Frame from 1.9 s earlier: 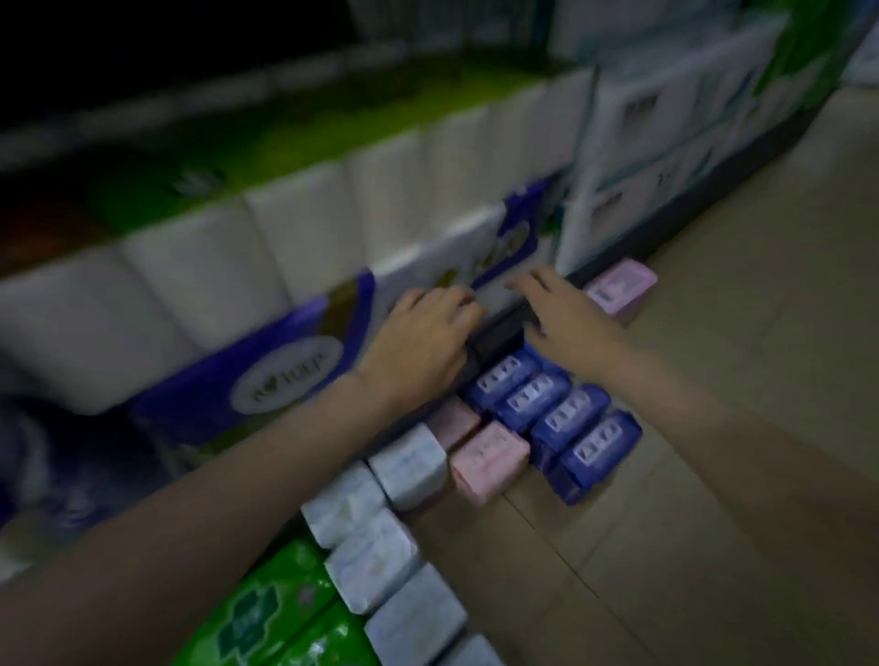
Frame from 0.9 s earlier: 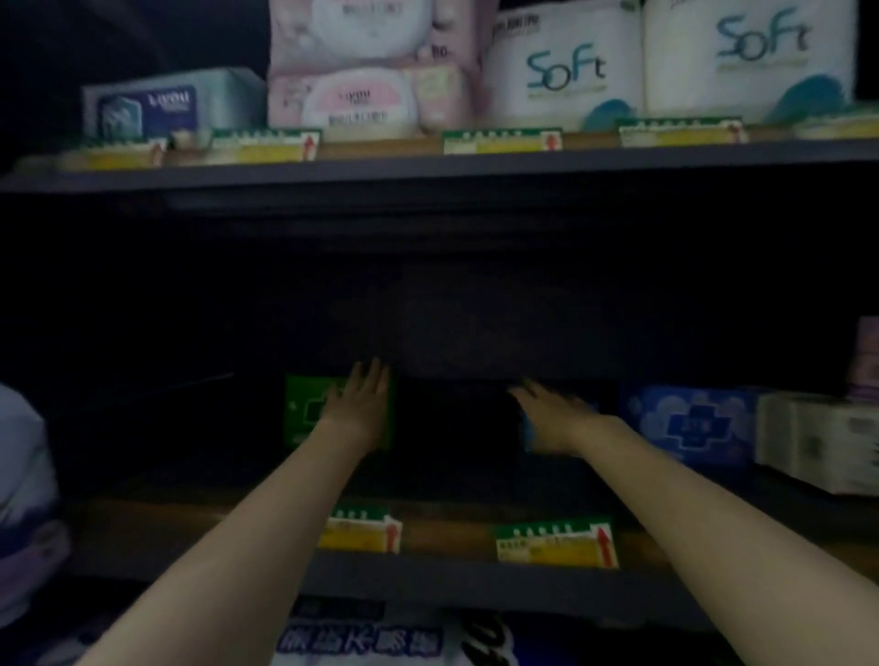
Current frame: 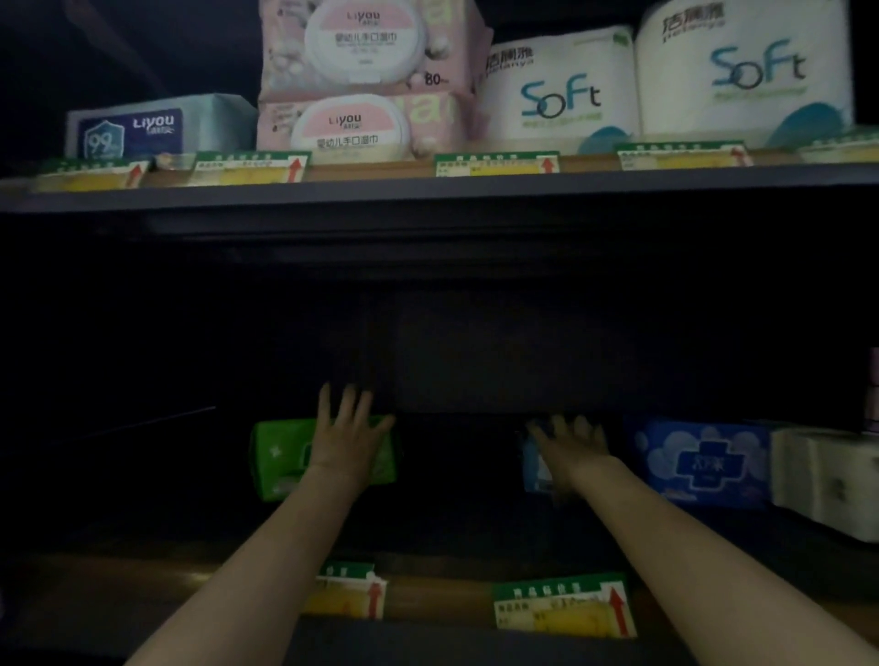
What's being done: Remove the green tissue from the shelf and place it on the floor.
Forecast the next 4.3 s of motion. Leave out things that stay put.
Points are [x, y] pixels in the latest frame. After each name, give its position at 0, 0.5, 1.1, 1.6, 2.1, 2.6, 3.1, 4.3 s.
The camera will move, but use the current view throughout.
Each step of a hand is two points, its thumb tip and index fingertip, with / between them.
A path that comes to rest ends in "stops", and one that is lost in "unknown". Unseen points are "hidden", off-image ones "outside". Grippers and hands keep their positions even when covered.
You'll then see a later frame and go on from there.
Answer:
green tissue pack: [319, 457] [357, 452] [472, 419] outside hidden hidden hidden hidden
left hand: [374, 458]/[393, 399] [391, 447]/[402, 398] [421, 472]/[468, 381] outside unknown
right hand: [547, 497]/[526, 415] [485, 467]/[481, 448] [531, 355]/[510, 406] outside unknown

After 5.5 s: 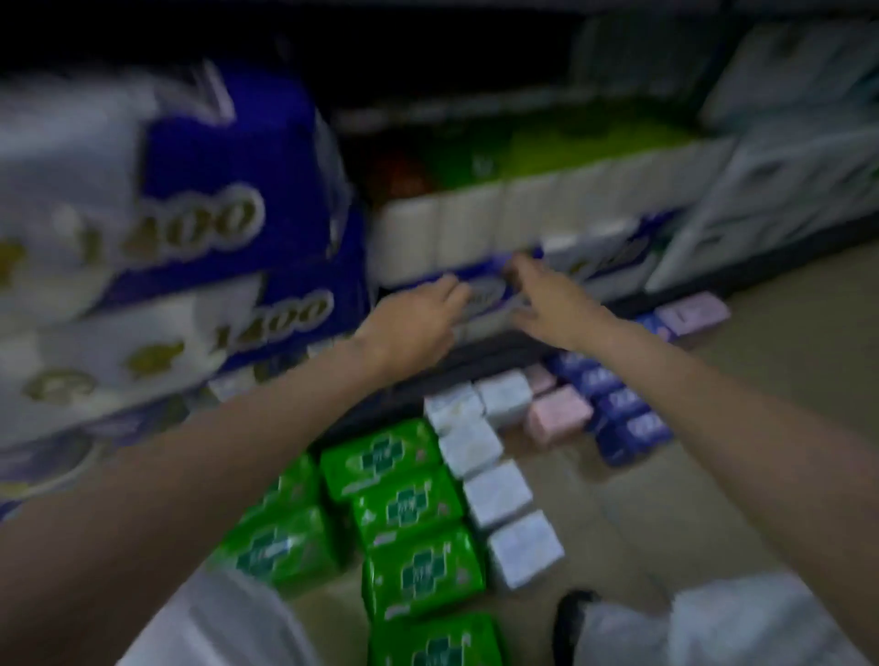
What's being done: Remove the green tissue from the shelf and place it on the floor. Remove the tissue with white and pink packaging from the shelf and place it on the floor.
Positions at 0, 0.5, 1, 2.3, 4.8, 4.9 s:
cream tissue pack: hidden outside outside outside [823, 246] [803, 270]
left hand: [451, 325]/[457, 300] outside outside outside [825, 242]/[794, 214] [806, 273]/[768, 240]
right hand: [512, 310]/[509, 273] outside outside outside outside outside

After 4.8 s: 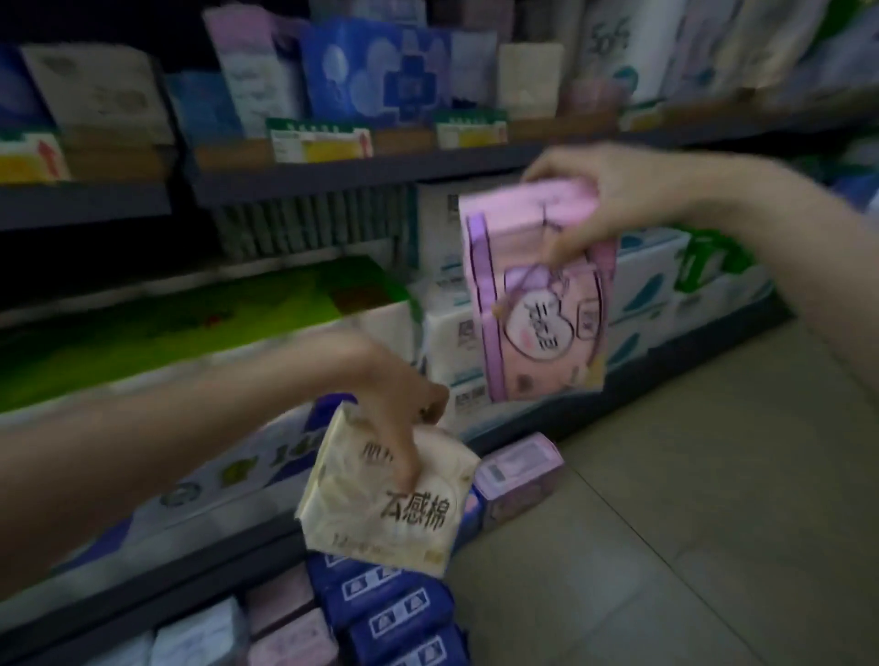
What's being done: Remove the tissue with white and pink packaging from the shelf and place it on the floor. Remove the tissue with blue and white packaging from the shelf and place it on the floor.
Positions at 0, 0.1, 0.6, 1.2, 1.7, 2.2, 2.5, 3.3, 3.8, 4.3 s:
cream tissue pack: [387, 494] [430, 505] [469, 538] [482, 541] [467, 510] [600, 435] [587, 440] [643, 340] hidden hidden
pink tissue pack with striped edges: [538, 291] [574, 376] [537, 561] [559, 512] [544, 517] stops
blue tissue pack with cross logo: [378, 69] [378, 69] [378, 69] [378, 69] [378, 69] [378, 69] [378, 69] [378, 69] [385, 79] outside
left hand: [418, 476]/[432, 417] [451, 502]/[447, 439] [477, 540]/[462, 493] [483, 553]/[468, 507] [477, 533]/[451, 485] [540, 502]/[535, 466] [520, 505]/[530, 473] [492, 130]/[495, 106] [389, 83]/[349, 39] outside
right hand: [541, 264]/[516, 198] [568, 359]/[540, 310] [530, 559]/[519, 502] [532, 541]/[499, 499] [480, 536]/[461, 484] [622, 445]/[607, 408] [592, 464]/[588, 441] [571, 137]/[569, 84] [422, 82]/outside [325, 3]/outside

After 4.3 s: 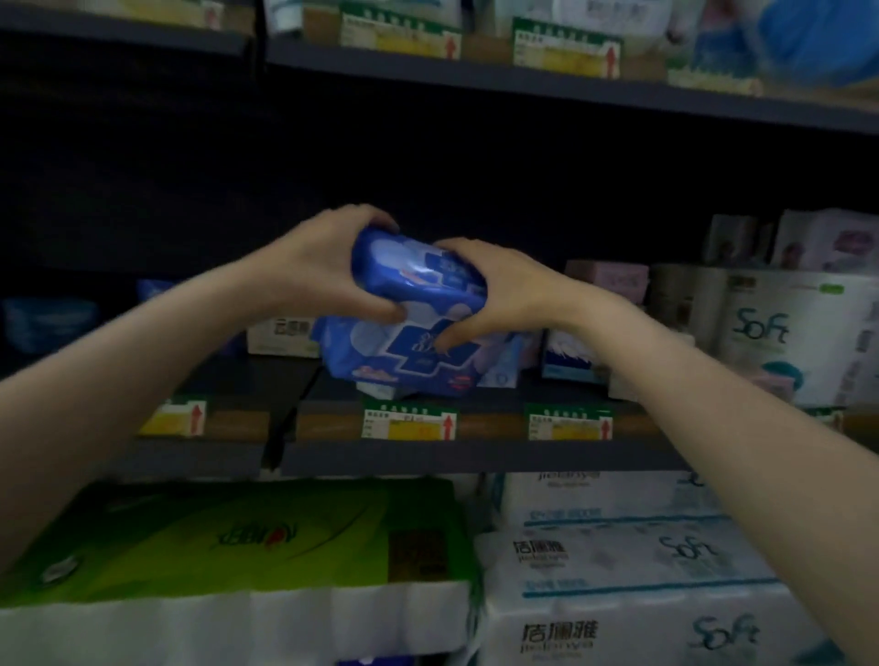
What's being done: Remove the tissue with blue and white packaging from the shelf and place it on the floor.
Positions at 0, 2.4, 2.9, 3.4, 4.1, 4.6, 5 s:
blue tissue pack with cross logo: [409, 316] hidden hidden outside outside outside outside
right hand: [429, 335]/[426, 241] outside outside outside outside outside outside

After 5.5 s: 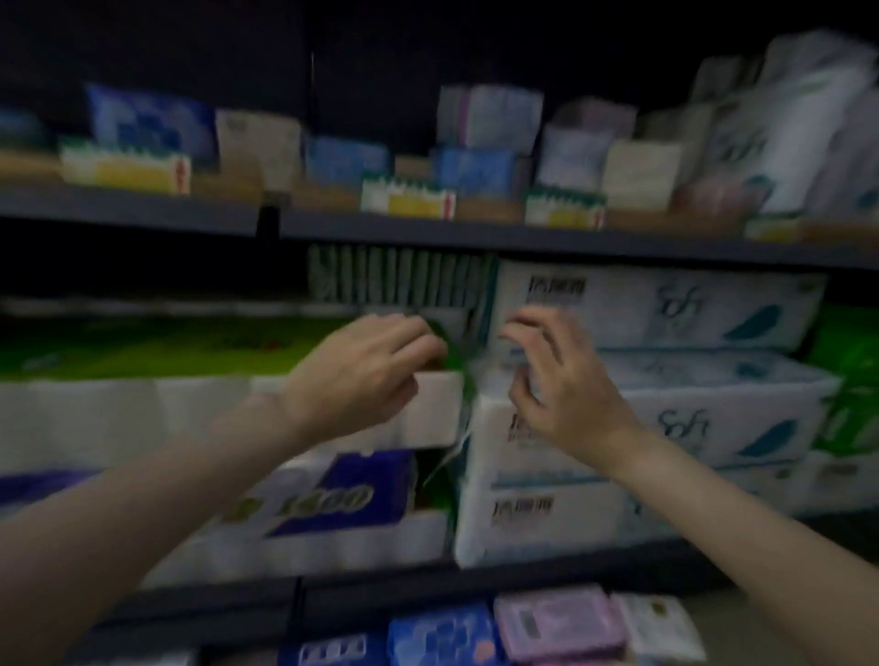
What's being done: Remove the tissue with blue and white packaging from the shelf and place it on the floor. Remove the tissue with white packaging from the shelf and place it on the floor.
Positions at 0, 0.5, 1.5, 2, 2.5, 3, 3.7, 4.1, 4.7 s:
cream tissue pack: [640, 174] [638, 181] [618, 84] [493, 56] [509, 29] [377, 534] [371, 657] outside outside
white and blue cotton tissue pack: [571, 161] [571, 161] [571, 161] [571, 161] [636, 62] [508, 438] [464, 627] [464, 655] [437, 637]
left hand: [412, 372]/[432, 356] [492, 136]/[500, 108] [582, 120]/outside [497, 75]/[449, 42] [482, 1]/outside [377, 502]/[374, 483] [369, 650]/[344, 561] outside/[331, 598] outside/[361, 576]
right hand: [514, 365]/[499, 326] [607, 156]/[621, 118] [610, 22]/[617, 23] [518, 48]/[518, 31] [629, 24]/outside [483, 407]/[489, 371] outside/[480, 548] outside/[458, 601] outside/[430, 570]

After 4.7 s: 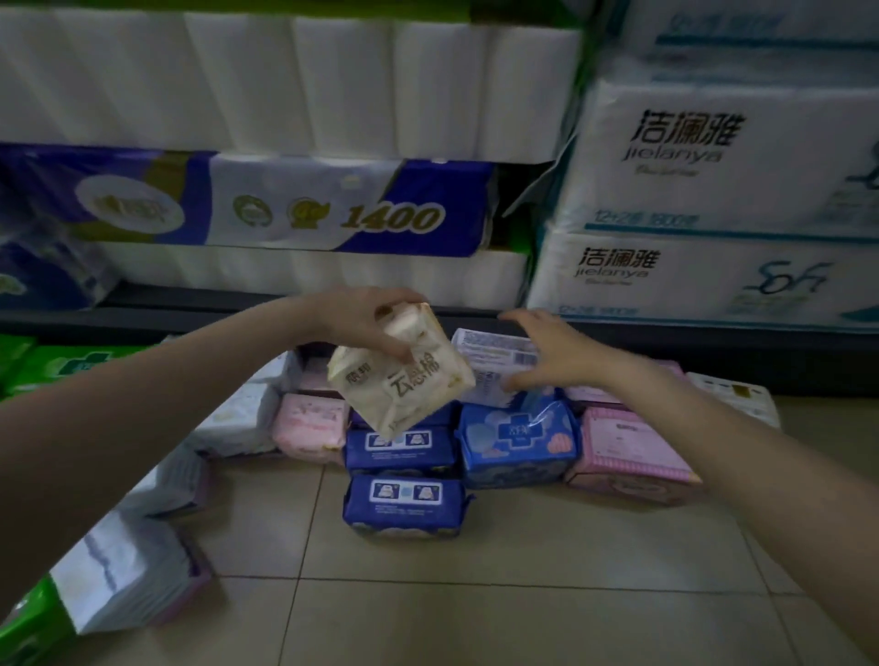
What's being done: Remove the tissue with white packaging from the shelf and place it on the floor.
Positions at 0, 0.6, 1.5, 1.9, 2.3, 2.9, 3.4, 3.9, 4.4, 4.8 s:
cream tissue pack: [401, 371] [790, 376] [788, 487] [763, 465] [786, 473] hidden hidden hidden hidden hidden
white and blue cotton tissue pack: [497, 367] [548, 383] [555, 377] [596, 385] [561, 375] [303, 396] [187, 481] [158, 449] [209, 474] [177, 481]
left hand: [420, 364]/[427, 301] [767, 346]/[740, 298] [554, 385]/[580, 343] [594, 392]/[619, 350] [551, 354]/[556, 316] [184, 422]/[222, 379] [113, 498]/[150, 452] [150, 440]/[165, 408] [121, 502]/[154, 464] [130, 416]/[155, 398]
right hand: [499, 385]/[498, 311] [781, 385]/[749, 347] [790, 507]/[759, 427] [755, 476]/[723, 409] [632, 342]/[629, 329] [320, 379]/[340, 357] [206, 466]/[232, 433] [157, 399]/[188, 364] [202, 472]/[186, 430] [191, 389]/[172, 362]

